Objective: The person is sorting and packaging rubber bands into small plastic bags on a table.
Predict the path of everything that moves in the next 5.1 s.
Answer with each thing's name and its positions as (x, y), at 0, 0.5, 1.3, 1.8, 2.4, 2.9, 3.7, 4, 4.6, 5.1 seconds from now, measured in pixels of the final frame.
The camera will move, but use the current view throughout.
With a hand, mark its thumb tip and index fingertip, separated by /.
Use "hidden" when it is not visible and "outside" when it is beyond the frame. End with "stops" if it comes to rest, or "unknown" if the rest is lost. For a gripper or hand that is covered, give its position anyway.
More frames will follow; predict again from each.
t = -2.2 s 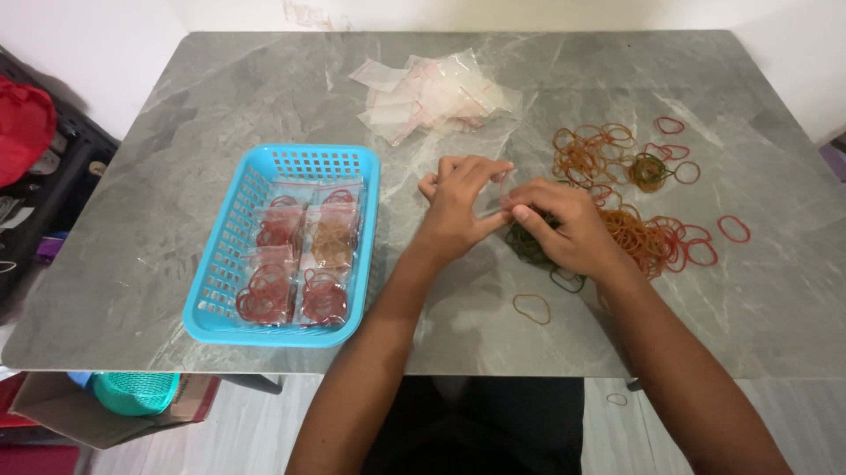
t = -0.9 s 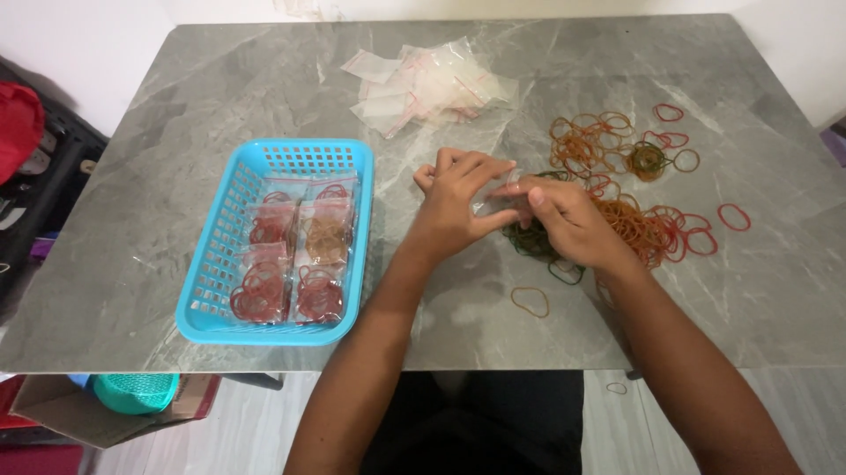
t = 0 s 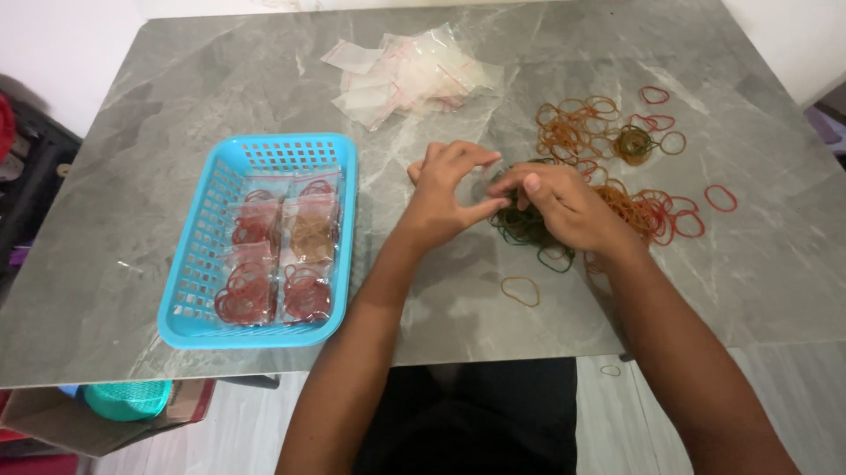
small clear zip bag: (477, 186) (490, 181) (513, 187) (520, 185) (535, 193) (513, 179) (514, 181) (518, 182) (544, 197) (544, 195)
tan rubber band: hidden hidden (601, 192) (574, 185) (537, 193) hidden hidden hidden hidden hidden
tan rubber band: hidden hidden hidden hidden hidden hidden (597, 200) (604, 173) (586, 173) (568, 184)
left hand: (503, 202)/(499, 154) (518, 210)/(499, 146) (537, 218)/(520, 149) (541, 203)/(526, 153) (555, 220)/(545, 156) (543, 203)/(508, 142) (542, 209)/(509, 145) (545, 214)/(512, 148) (568, 231)/(547, 162) (564, 229)/(545, 161)
right hand: (531, 173)/(494, 194) (588, 159)/(589, 159) (610, 188)/(611, 186) (587, 180)/(588, 174) (549, 191)/(551, 188) (595, 165)/(597, 167) (607, 198)/(606, 191) (619, 168)/(623, 166) (601, 166)/(601, 161) (584, 179)/(585, 176)

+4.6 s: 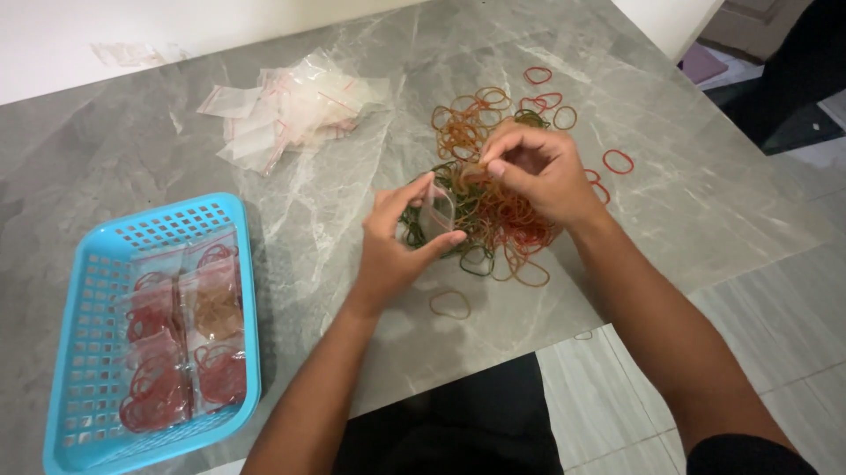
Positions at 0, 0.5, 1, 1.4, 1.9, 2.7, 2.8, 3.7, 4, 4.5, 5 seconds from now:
small clear zip bag: (436, 210) (434, 209) (434, 211) (412, 197) (407, 199) (412, 200) (415, 198) (424, 194) (421, 201) (398, 187) (389, 187)
tan rubber band: (472, 175) (453, 193) (443, 210) hidden hidden hidden hidden hidden hidden hidden hidden
tan rubber band: hidden hidden hidden hidden hidden (462, 174) (455, 175) (433, 184) (426, 189) hidden hidden
left hand: (468, 239)/(430, 175) (461, 239)/(427, 174) (464, 242)/(429, 172) (443, 224)/(400, 165) (440, 223)/(398, 165) (440, 218)/(404, 166) (443, 217)/(403, 165) (444, 216)/(414, 166) (451, 223)/(408, 165) (429, 208)/(379, 156) (417, 207)/(371, 158)
right hand: (483, 166)/(483, 161) (466, 184)/(467, 181) (460, 200)/(453, 199) (491, 179)/(491, 175) (480, 209)/(475, 200) (479, 173)/(476, 163) (472, 172)/(470, 163) (446, 183)/(445, 175) (437, 179)/(437, 171) (487, 155)/(488, 154) (501, 191)/(506, 184)

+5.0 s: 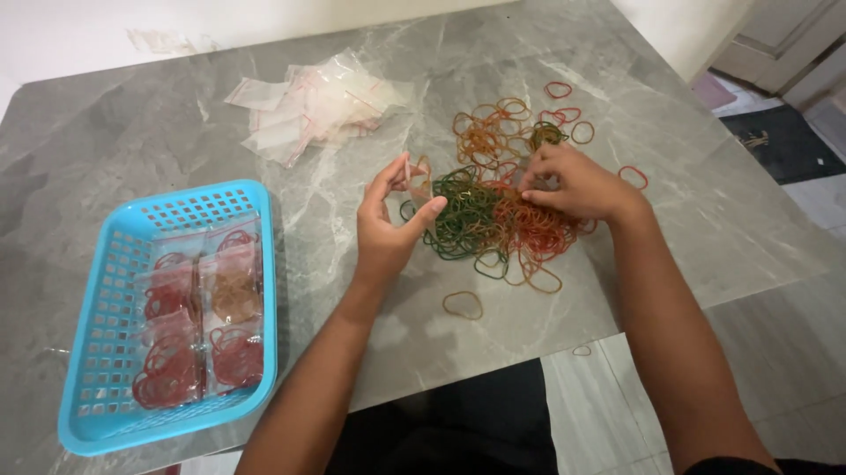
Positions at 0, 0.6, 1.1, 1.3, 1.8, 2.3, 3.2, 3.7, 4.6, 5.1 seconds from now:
tan rubber band: hidden (524, 160) (481, 159) (454, 153) (436, 156) (441, 163) (438, 179) hidden hidden hidden
tan rubber band: hidden hidden hidden hidden hidden hidden hidden hidden (534, 153) (474, 157)
left hand: (444, 205)/(403, 155) (462, 215)/(417, 161) (458, 209)/(417, 160) (448, 203)/(403, 158) (446, 207)/(394, 156) (447, 208)/(408, 158) (453, 210)/(406, 153) (445, 205)/(397, 157) stops
right hand: (522, 197)/(527, 191) (533, 162)/(537, 151) (485, 155)/(491, 144) (454, 145)/(461, 134) (446, 145)/(451, 139) (450, 153)/(458, 145) (451, 148)/(450, 151) (520, 166)/(519, 157) (543, 148)/(543, 147) (482, 149)/(483, 150)

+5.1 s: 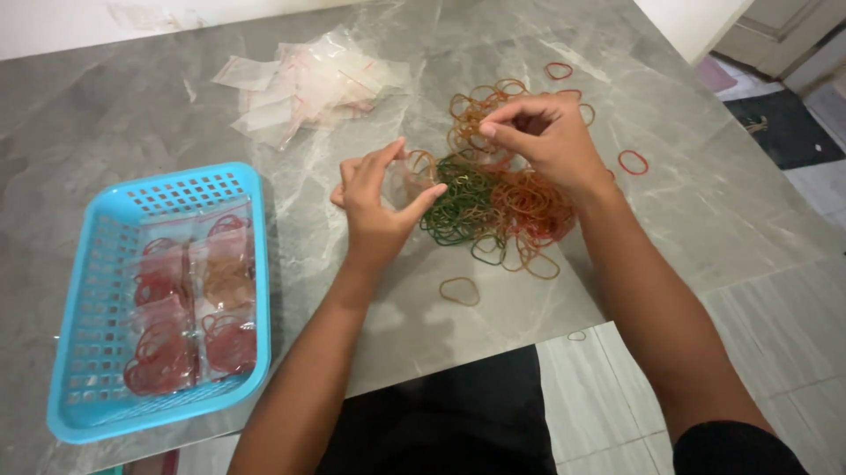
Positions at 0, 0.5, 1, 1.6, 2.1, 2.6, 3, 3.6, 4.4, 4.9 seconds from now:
small clear zip bag: (415, 175) (415, 176) (409, 178) (402, 179) (398, 178) (400, 179) (397, 175) (393, 177) (411, 197) (424, 202)
tan rubber band: (473, 137) (442, 147) (443, 146) (427, 140) (410, 153) (403, 167) (396, 164) (394, 168) hidden hidden
left hand: (442, 189)/(403, 142) (445, 194)/(405, 138) (444, 194)/(399, 136) (437, 196)/(387, 139) (430, 195)/(380, 136) (431, 198)/(386, 140) (427, 192)/(378, 139) (420, 189)/(378, 139) (408, 173)/(411, 157) (423, 186)/(430, 177)
right hand: (481, 128)/(482, 130) (453, 141)/(458, 133) (454, 136)/(458, 128) (442, 131)/(443, 123) (430, 146)/(429, 138) (405, 161)/(408, 146) (407, 143)/(401, 155) (409, 150)/(406, 161) (419, 187)/(419, 178) (423, 200)/(441, 199)

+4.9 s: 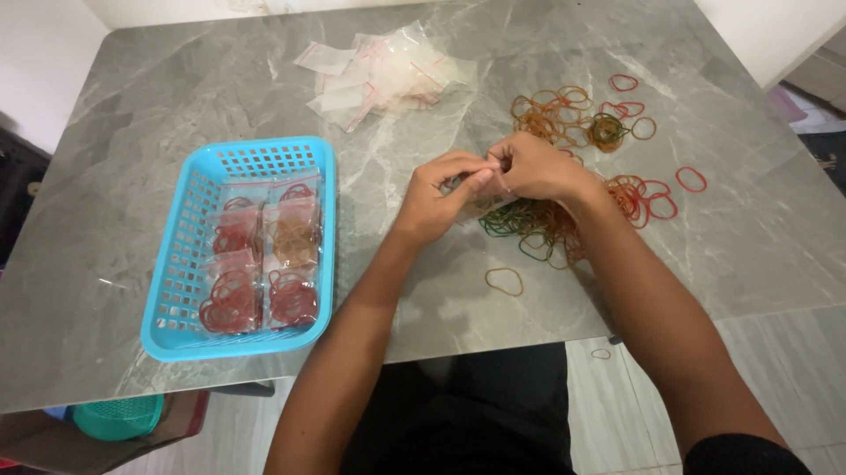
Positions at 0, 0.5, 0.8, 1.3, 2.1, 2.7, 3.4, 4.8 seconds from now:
small clear zip bag: (486, 190) (479, 189) (477, 191) (485, 159) (473, 172) (470, 173) (476, 172) (484, 174)
left hand: (492, 173)/(499, 165) (481, 159)/(490, 151) (481, 162)/(489, 151) (482, 201)/(465, 130) (503, 203)/(473, 129) (495, 192)/(477, 137) (494, 189)/(475, 139) (503, 196)/(484, 140)
right hand: (482, 189)/(500, 190) (504, 177)/(496, 162) (491, 182)/(483, 178) (515, 155)/(510, 146) (485, 169)/(484, 156) (482, 162)/(485, 149) (583, 163)/(579, 160) (629, 138)/(630, 143)

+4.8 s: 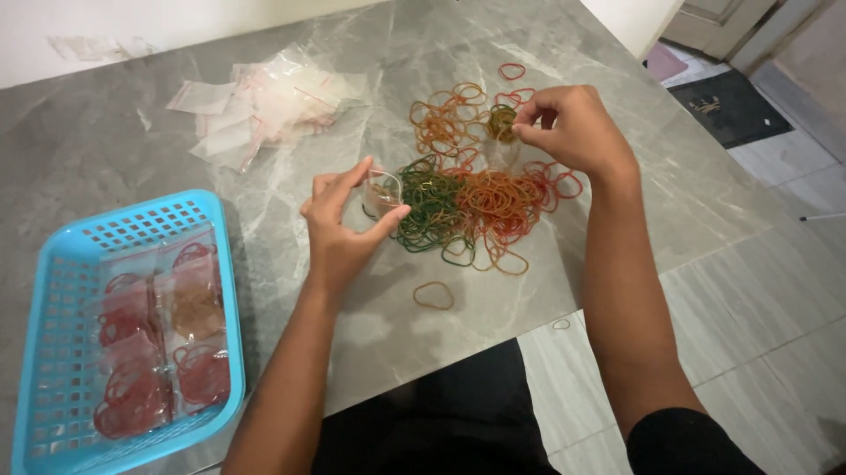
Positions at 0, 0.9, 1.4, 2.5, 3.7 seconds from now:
small clear zip bag: (381, 194) (397, 204) (390, 199) stops
tan rubber band: (508, 139) (402, 171) (392, 183) hidden hidden
left hand: (406, 212)/(371, 160) (418, 229)/(398, 169) (409, 224)/(388, 164) (402, 213)/(382, 162) (408, 218)/(379, 162)
right hand: (518, 128)/(520, 132) (406, 173)/(408, 158) (404, 183)/(402, 176) (454, 145)/(449, 144) (486, 188)/(482, 184)

